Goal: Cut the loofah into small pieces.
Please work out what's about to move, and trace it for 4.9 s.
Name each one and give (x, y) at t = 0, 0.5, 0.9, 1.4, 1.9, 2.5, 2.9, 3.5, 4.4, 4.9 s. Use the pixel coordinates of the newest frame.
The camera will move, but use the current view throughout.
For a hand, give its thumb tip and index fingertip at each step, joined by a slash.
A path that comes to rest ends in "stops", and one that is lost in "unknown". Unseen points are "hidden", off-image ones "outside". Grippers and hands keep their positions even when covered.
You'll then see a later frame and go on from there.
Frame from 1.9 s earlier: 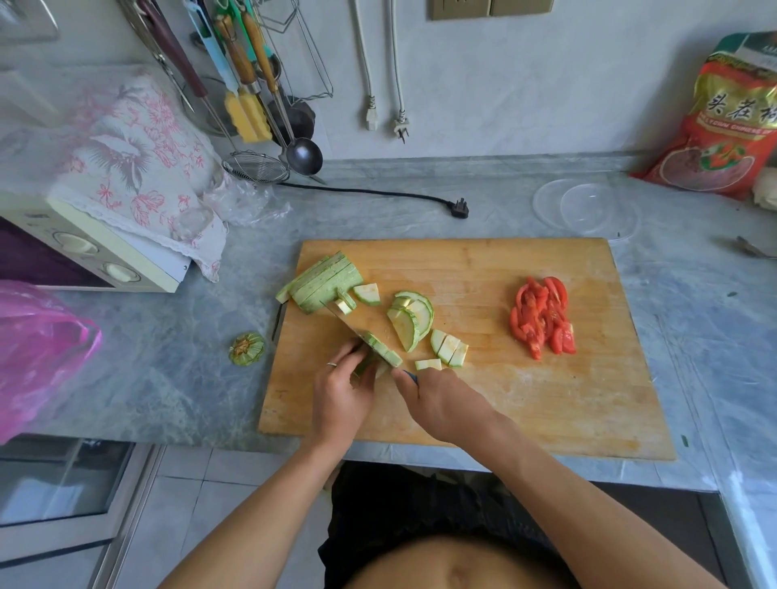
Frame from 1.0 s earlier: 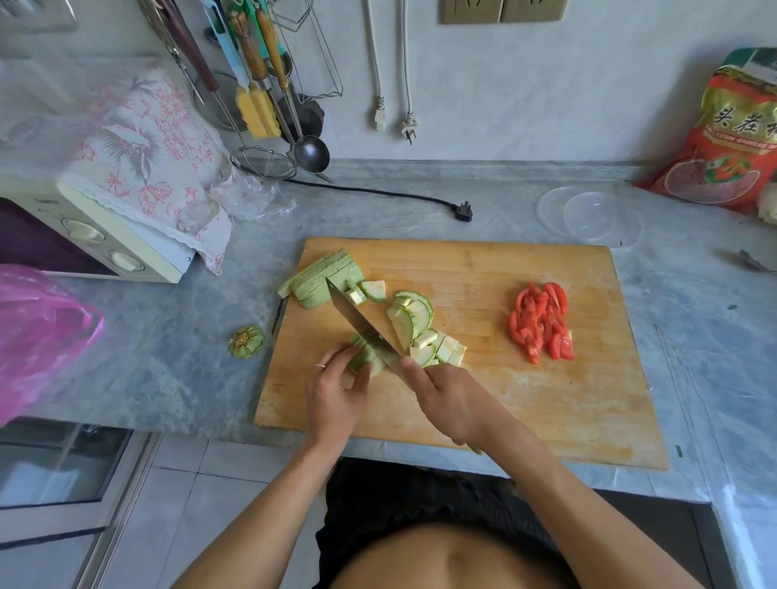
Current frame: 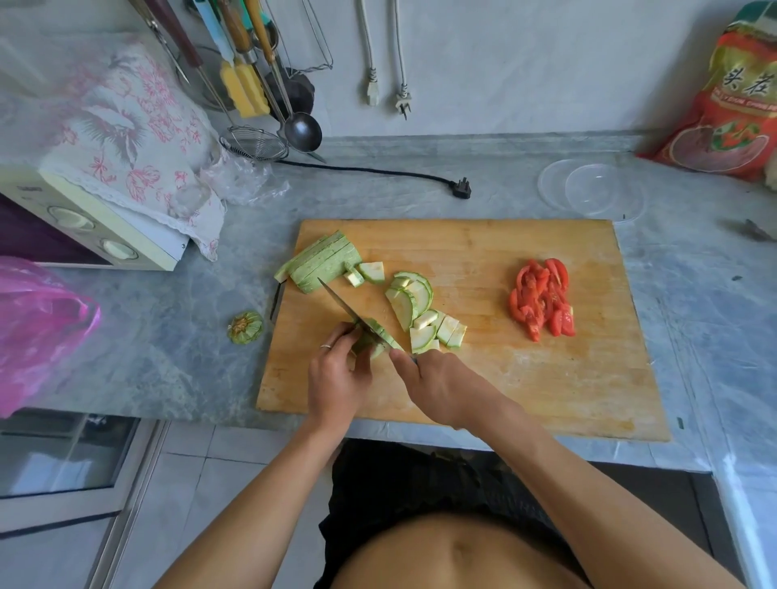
kitchen cleaver with blue handle: (375, 333) (377, 338) (389, 335) (372, 329) (370, 336) (368, 340) (367, 337) (372, 339) (373, 350) (367, 346)
right hand: (396, 346)/(421, 384) (396, 355)/(428, 391) (404, 330)/(421, 378) (394, 338)/(437, 375) (392, 351)/(414, 389) (386, 360)/(408, 393) (383, 354)/(414, 391) (390, 349)/(413, 394) (391, 362)/(414, 405) (405, 371)/(405, 372)

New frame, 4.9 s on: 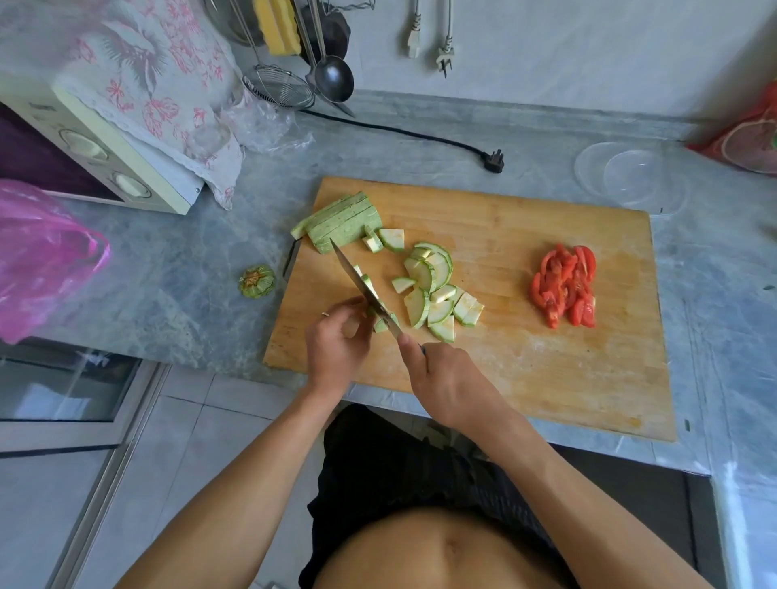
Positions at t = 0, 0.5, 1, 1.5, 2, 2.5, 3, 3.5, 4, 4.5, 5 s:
kitchen cleaver with blue handle: (384, 313) (375, 303) (381, 307) (380, 311) (379, 309) (375, 301) (390, 304) (379, 308) (376, 306) (370, 294) (371, 298)
right hand: (421, 343)/(420, 344) (389, 323)/(415, 364) (425, 335)/(415, 328) (396, 341)/(419, 374) (392, 333)/(406, 373) (383, 319)/(396, 356) (403, 307)/(416, 358) (396, 325)/(430, 370) (394, 328)/(418, 374) (384, 318)/(400, 361) (388, 313)/(414, 364)

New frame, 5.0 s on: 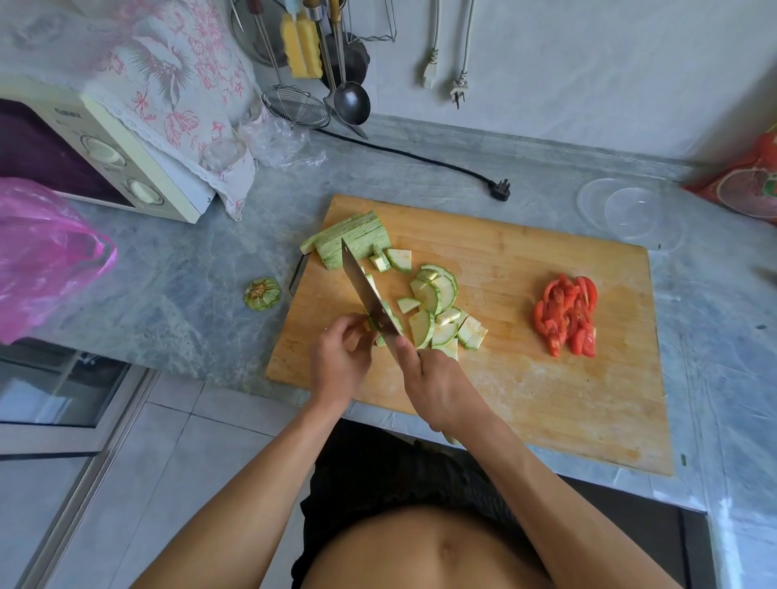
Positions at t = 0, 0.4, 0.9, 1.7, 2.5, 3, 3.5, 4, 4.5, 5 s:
kitchen cleaver with blue handle: (381, 318) (378, 317) (380, 329) (376, 322) (413, 311) (417, 294) (444, 314) (432, 317) (441, 309) (441, 308)
pile of chopped loofah pieces: (441, 310) (441, 310) (441, 310) (441, 310) (441, 310) (420, 303) (438, 302) (443, 295) (444, 291) (437, 305)
left hand: (374, 333)/(370, 322) (373, 335)/(372, 321) (371, 339)/(370, 321) (372, 338)/(368, 321) (378, 329)/(373, 308) (365, 287)/(360, 271) (455, 310)/(437, 281) (450, 297)/(450, 274) (434, 290)/(431, 271) (401, 256)/(397, 258)
right hand: (397, 335)/(420, 386) (392, 340)/(404, 383) (393, 348)/(403, 387) (386, 345)/(398, 379) (431, 314)/(434, 360) (435, 314)/(470, 329) (446, 335)/(478, 332) (441, 337)/(469, 323) (450, 334)/(483, 326) (459, 327)/(496, 322)

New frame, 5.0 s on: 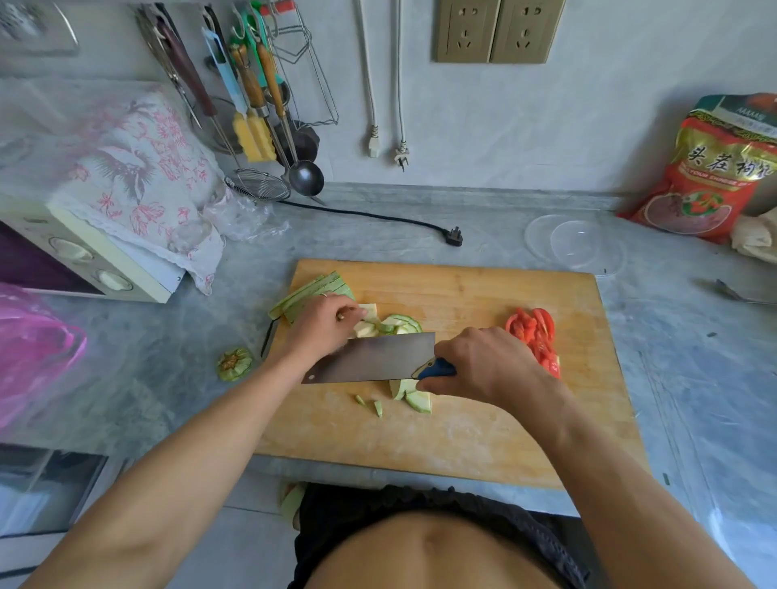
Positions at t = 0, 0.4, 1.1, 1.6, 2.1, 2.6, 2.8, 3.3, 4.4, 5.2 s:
kitchen cleaver with blue handle: (401, 358) (406, 353) (414, 347) (437, 321) (447, 358) (426, 338) (423, 330) (427, 314) (440, 318) (391, 295)
pile of chopped loofah pieces: (395, 346) (395, 346) (395, 346) (395, 346) (391, 345) (381, 327) (381, 324) (371, 337) (382, 342) (364, 337)
left hand: (363, 311)/(360, 312) (355, 326)/(365, 307) (325, 300)/(338, 289) (342, 333)/(335, 314) (392, 341)/(366, 309) (399, 375)/(380, 321) (392, 360)/(383, 308) (385, 329)/(385, 319) (390, 344)/(386, 319) (332, 316)/(315, 269)
right hand: (419, 375)/(455, 365) (423, 372)/(462, 364) (433, 369)/(474, 374) (445, 341)/(472, 381) (448, 386)/(451, 424) (434, 352)/(433, 396) (431, 348)/(433, 391) (439, 324)/(443, 371) (451, 337)/(472, 374) (402, 313)/(428, 345)

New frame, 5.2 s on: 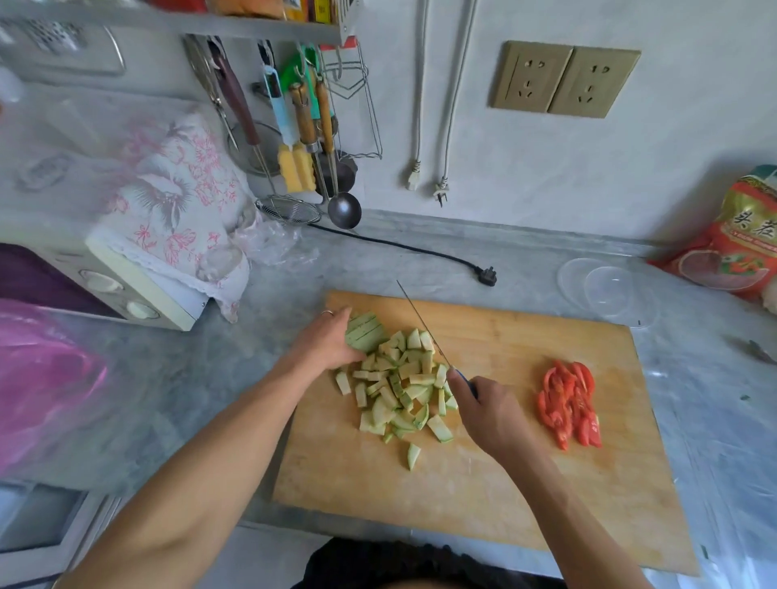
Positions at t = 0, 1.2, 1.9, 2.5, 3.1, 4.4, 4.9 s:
kitchen cleaver with blue handle: (439, 351) (556, 421) (501, 398) (459, 383) (453, 376) (430, 329) (435, 336)
bunch of long green loofah strips: (358, 333) (497, 474) (479, 470) stops
pile of chopped loofah pieces: (399, 384) (399, 384) (401, 379) (404, 375) (399, 363) (383, 343) (386, 343)
left hand: (366, 358)/(348, 305) (496, 502)/(493, 437) (435, 437)/(445, 400) (419, 422)/(377, 358) (428, 415)/(386, 345) (401, 301)/(407, 307) (395, 301)/(410, 300)
right hand: (450, 371)/(478, 409) (569, 456)/(572, 506) (510, 419)/(507, 470) (455, 403)/(445, 433) (449, 395)/(436, 432) (445, 351)/(459, 382) (447, 356)/(464, 396)

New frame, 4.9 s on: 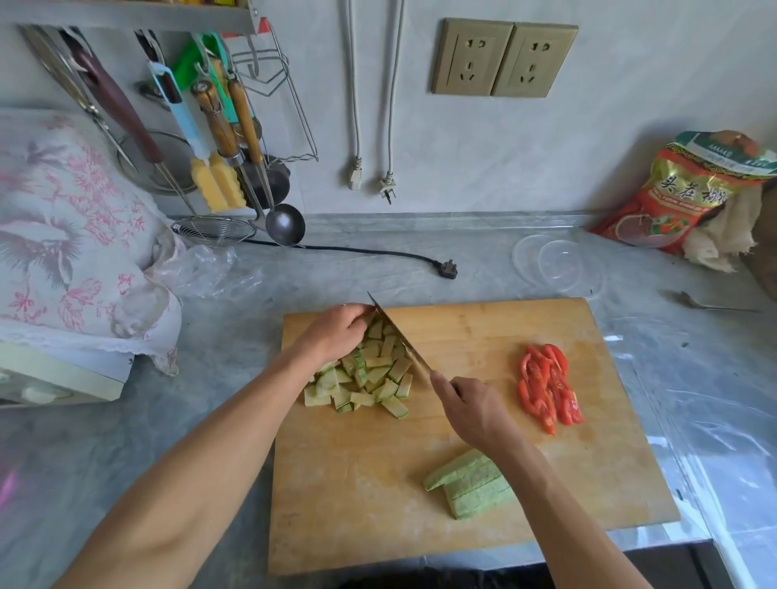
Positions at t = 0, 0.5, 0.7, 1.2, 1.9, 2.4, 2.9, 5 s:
kitchen cleaver with blue handle: (415, 352) (463, 365) (487, 385) (535, 443) (511, 465) (484, 475) (487, 473) (409, 468)
bunch of long green loofah strips: (474, 483) (474, 483) (474, 483) (492, 475) (420, 464) (435, 466) (437, 465) (371, 470)
left hand: (363, 318)/(377, 312) (364, 357)/(372, 339) (403, 408)/(409, 391) (508, 507)/(478, 440) (434, 493)/(406, 431) (457, 483)/(419, 433) (458, 484)/(417, 431) (387, 467)/(362, 449)
right hand: (432, 372)/(457, 410) (478, 386)/(495, 427) (508, 410)/(522, 453) (562, 472)/(580, 515) (537, 496)/(546, 537) (510, 507)/(515, 542) (517, 497)/(520, 536) (442, 464)/(457, 503)

